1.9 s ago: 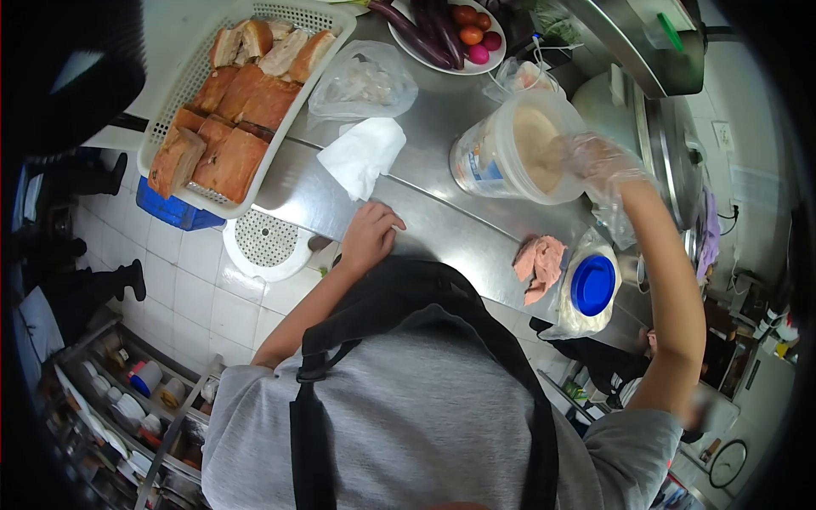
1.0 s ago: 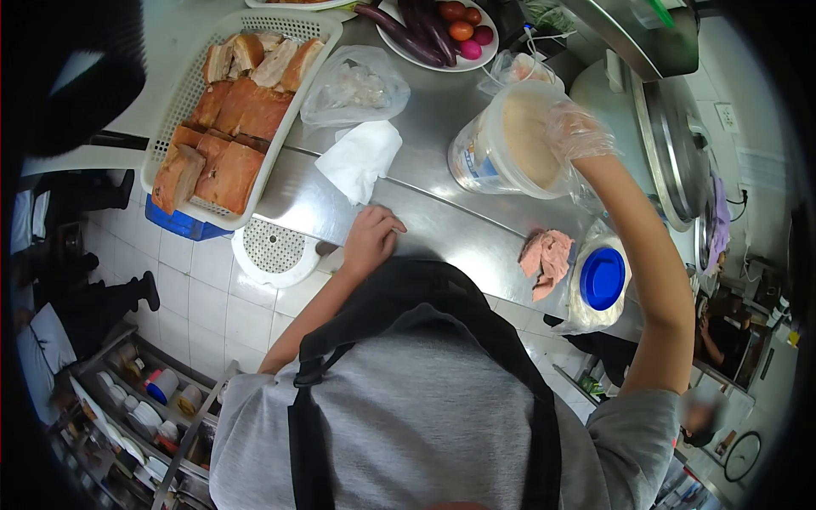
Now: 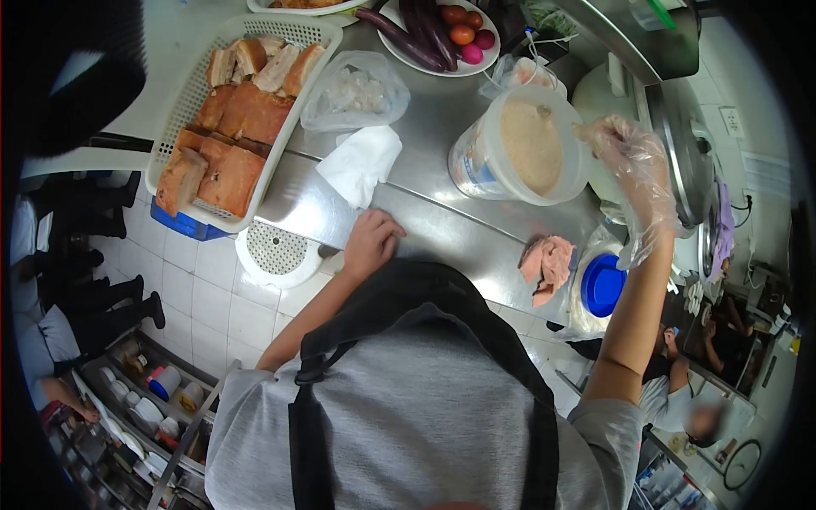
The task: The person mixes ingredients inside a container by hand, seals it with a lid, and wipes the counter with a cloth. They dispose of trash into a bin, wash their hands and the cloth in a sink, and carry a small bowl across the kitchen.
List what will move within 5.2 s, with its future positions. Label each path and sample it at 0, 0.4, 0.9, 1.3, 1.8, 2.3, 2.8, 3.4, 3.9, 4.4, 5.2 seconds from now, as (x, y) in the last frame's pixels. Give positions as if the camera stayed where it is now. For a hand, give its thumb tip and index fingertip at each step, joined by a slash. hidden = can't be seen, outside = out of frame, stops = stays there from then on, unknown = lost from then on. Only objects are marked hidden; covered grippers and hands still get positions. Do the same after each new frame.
white paper towel: (360, 163) (360, 163) (360, 163) (360, 163) (360, 163) (360, 163) (360, 163) (360, 163) (360, 163) (359, 194) (338, 191)
clear plastic bag: (356, 92) (356, 92) (356, 92) (356, 92) (356, 92) (356, 92) (356, 92) (349, 79) (341, 106) (352, 138) (274, 328)
clear disposable glove: (634, 172) (611, 181) (637, 191) (613, 193) (374, 124) (342, 87) (353, 106) hidden hidden hidden hidden
left hand: (391, 237)/(399, 234) (393, 234)/(403, 228) (570, 223)/(587, 261) (562, 139)/(587, 159) (294, 88)/(321, 93) (265, 67)/(284, 74) (345, 118)/(347, 105) (332, 140)/(330, 121) (339, 170)/(329, 127) (340, 151)/(328, 140) (277, 341)/(261, 332)
right hand: (584, 135)/(595, 138) (588, 132)/(580, 133) (650, 150)/(638, 141) (647, 188)/(617, 165) (378, 107)/(359, 107) (389, 95)/(396, 91) (368, 110)/(367, 96) (357, 115)/(339, 94) (359, 126)/(361, 129) (358, 208)/(363, 198) (333, 215)/(321, 184)

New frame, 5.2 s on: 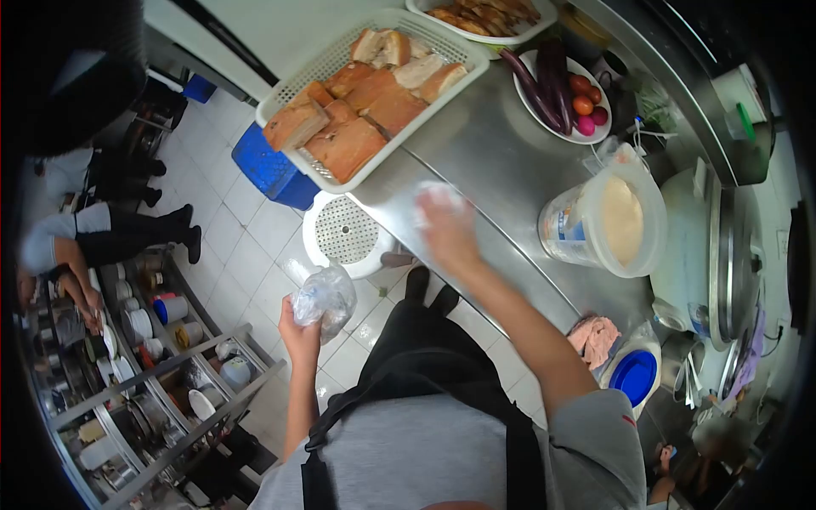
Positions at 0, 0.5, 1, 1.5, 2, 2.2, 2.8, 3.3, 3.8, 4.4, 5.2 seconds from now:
translucent plastic container: (602, 223) (602, 223) (602, 223) (602, 223) (602, 223) (602, 223) (602, 223) (602, 223) (602, 223) (586, 256) (614, 280)
round blue lid: (634, 376) (634, 376) (634, 376) (634, 376) (636, 368) (656, 372) (647, 227) (629, 220) (631, 221) (638, 231) (659, 250)
white paper towel: (437, 201) (383, 228) (490, 326) hidden hidden hidden (651, 290) hidden hidden hidden hidden
clear plastic bag: (324, 298) (293, 298) (402, 221) (493, 188) (482, 179) stops
left hand: (320, 313)/(308, 297) (285, 304)/(282, 299) (373, 238)/(375, 227) (475, 217)/(486, 156) (530, 226)/(536, 197) (517, 209)/(521, 184) (650, 169)/(648, 155) (658, 182)/(645, 172) (659, 183)/(654, 171) (637, 242)/(627, 159) (622, 278)/(662, 210)
right hand: (424, 221)/(425, 188) (388, 243)/(379, 233) (521, 306)/(501, 312) (628, 417)/(622, 418) (640, 390)/(638, 394) (660, 391)/(664, 394) (642, 280)/(657, 261) (667, 236)/(673, 215) (666, 233)/(673, 212) (670, 243)/(673, 222) (621, 294)/(635, 276)

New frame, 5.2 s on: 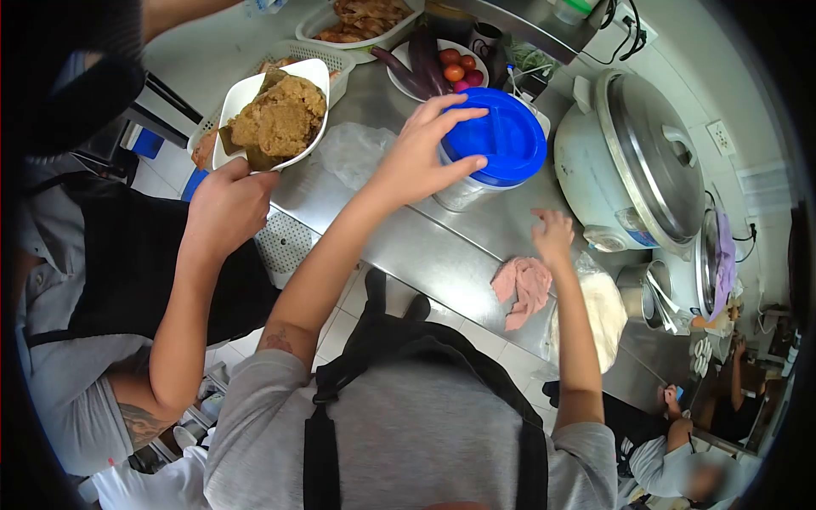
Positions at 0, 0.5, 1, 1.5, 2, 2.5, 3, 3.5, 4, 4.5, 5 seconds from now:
translucent plastic container: (469, 185) (479, 191) (485, 196) (471, 192) (469, 191) (467, 194) (466, 188) (460, 177) (462, 181) (445, 180) (422, 232)
round blue lid: (495, 136) (505, 140) (504, 143) (495, 136) (490, 142) (491, 146) (492, 141) (485, 140) (485, 148) (474, 136) (446, 190)
left hand: (473, 179)/(478, 100) (471, 186)/(501, 108) (485, 213)/(432, 128) (476, 206)/(448, 119) (473, 203)/(446, 119) (474, 202)/(449, 117) (469, 203)/(443, 122) (459, 201)/(444, 122) (480, 206)/(453, 129) (411, 264)/(388, 218) (344, 369)/(334, 359)
right hand: (529, 223)/(539, 202) (482, 200)/(524, 144) (495, 216)/(550, 154) (479, 183)/(501, 144) (503, 130)/(494, 124) (476, 135)/(509, 135) (517, 154)/(492, 131) (499, 161)/(493, 134) (490, 160)/(495, 138) (494, 155)/(480, 156) (480, 234)/(466, 212)

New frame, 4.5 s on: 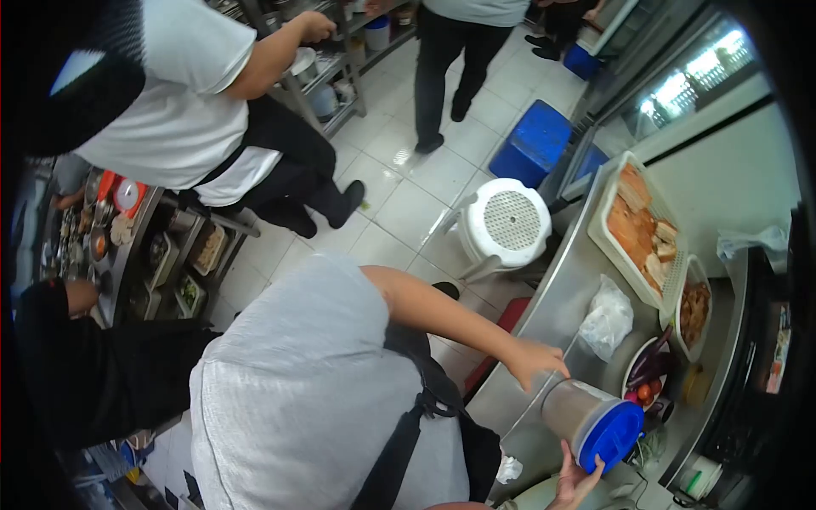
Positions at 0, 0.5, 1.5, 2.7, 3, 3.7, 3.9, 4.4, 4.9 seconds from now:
translucent plastic container: (580, 416) (554, 407) (331, 248) (319, 55) (316, 43) hidden hidden hidden hidden
round blue lid: (611, 439) (588, 429) (352, 234) (326, 41) (323, 30) hidden hidden hidden hidden
left hand: (523, 392)/(566, 376) (394, 292)/(403, 281) (290, 241)/(293, 231) (240, 203)/(242, 205) (245, 139)/(247, 138) (257, 128)/(260, 127) (256, 158)/(257, 159) (258, 146)/(263, 145) (326, 150)/(334, 148)
right hand: (601, 457)/(592, 441) (559, 458)/(567, 442) (355, 251)/(364, 248) (334, 45)/(335, 50) (326, 31)/(330, 36) (317, 36)/(322, 37) (314, 39)/(319, 38) (330, 69)/(331, 69) (426, 252)/(439, 249)

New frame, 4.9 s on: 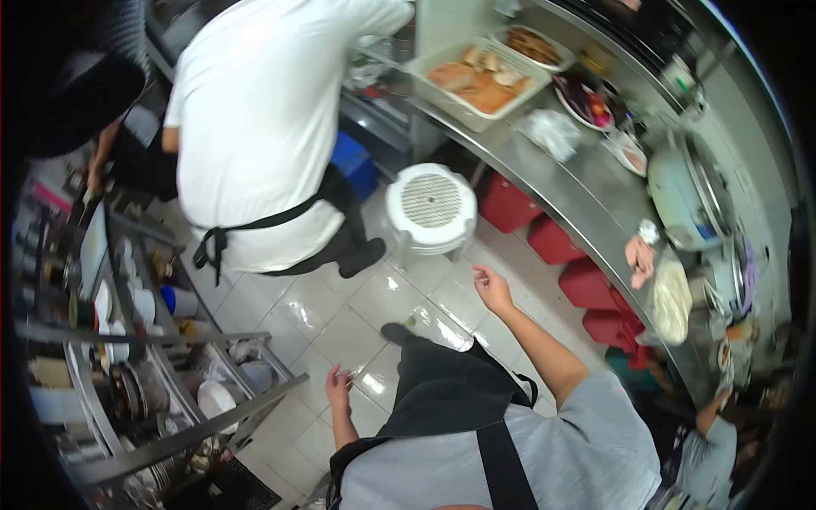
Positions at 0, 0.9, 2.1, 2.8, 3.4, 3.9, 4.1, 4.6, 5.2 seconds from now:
pink cloth: (640, 259) (640, 259) (522, 123) (543, 107) (648, 244) (590, 205) (539, 163) (433, 278) (290, 345)
white paper towel: (648, 231) (652, 212) (550, 189) (498, 298) (462, 343) (439, 354) (441, 325) (430, 408) (310, 427)
clear plastic bag: (551, 133) (562, 131) (540, 216) (499, 313) (460, 362) (447, 367) (445, 339) (444, 405) (332, 428)
left hand: (343, 374)/(339, 365) (565, 157)/(579, 137) (523, 225)/(513, 208) (483, 324)/(473, 310) (447, 357)/(437, 344) (433, 364)/(419, 354) (434, 337)/(418, 328) (430, 404)/(416, 409) (322, 420)/(309, 422)
right hand: (478, 279)/(476, 266) (645, 221)/(648, 216) (519, 123)/(524, 114) (532, 108)/(535, 104) (642, 240)/(641, 233) (584, 209)/(597, 194) (537, 179)/(537, 159) (429, 271)/(421, 275) (274, 349)/(270, 346)

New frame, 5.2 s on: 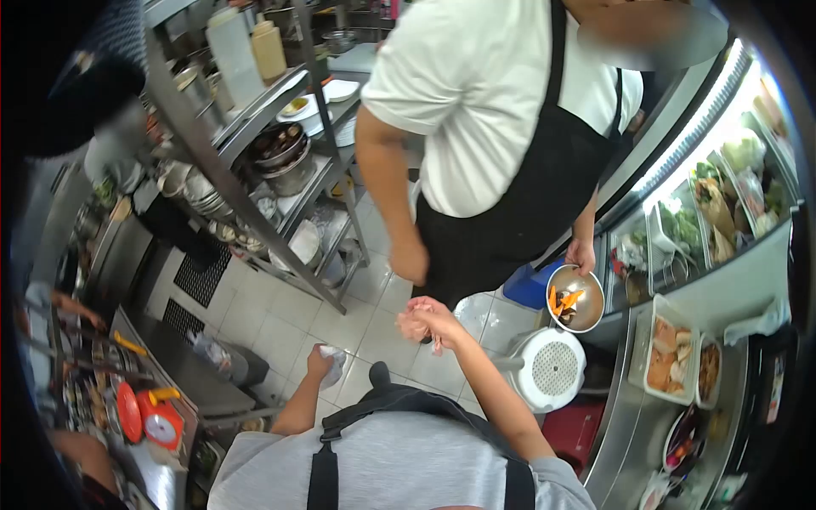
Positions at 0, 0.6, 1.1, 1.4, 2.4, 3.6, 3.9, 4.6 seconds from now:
pink cloth: (418, 323) (430, 359) (364, 299) (418, 268) (515, 214) (551, 102) (549, 101) (513, 68)
white paper towel: (328, 352) (350, 331) (295, 331) (296, 304) (489, 178) (502, 75) (481, 69) (397, 44)
clear plastic bag: (331, 370) (355, 350) (300, 345) (297, 319) (486, 187) (508, 80) (488, 74) (407, 48)
left hand: (332, 356)/(324, 344) (354, 340)/(346, 326) (296, 339)/(293, 323) (295, 311)/(294, 296) (487, 181)/(488, 173) (505, 77)/(500, 74) (484, 69)/(478, 71) (401, 43)/(395, 46)
right hand: (414, 313)/(410, 305) (420, 349)/(417, 340) (353, 289)/(357, 279) (408, 257)/(412, 255) (515, 205)/(518, 212) (550, 99)/(550, 103) (547, 97)/(548, 101) (511, 65)/(512, 70)

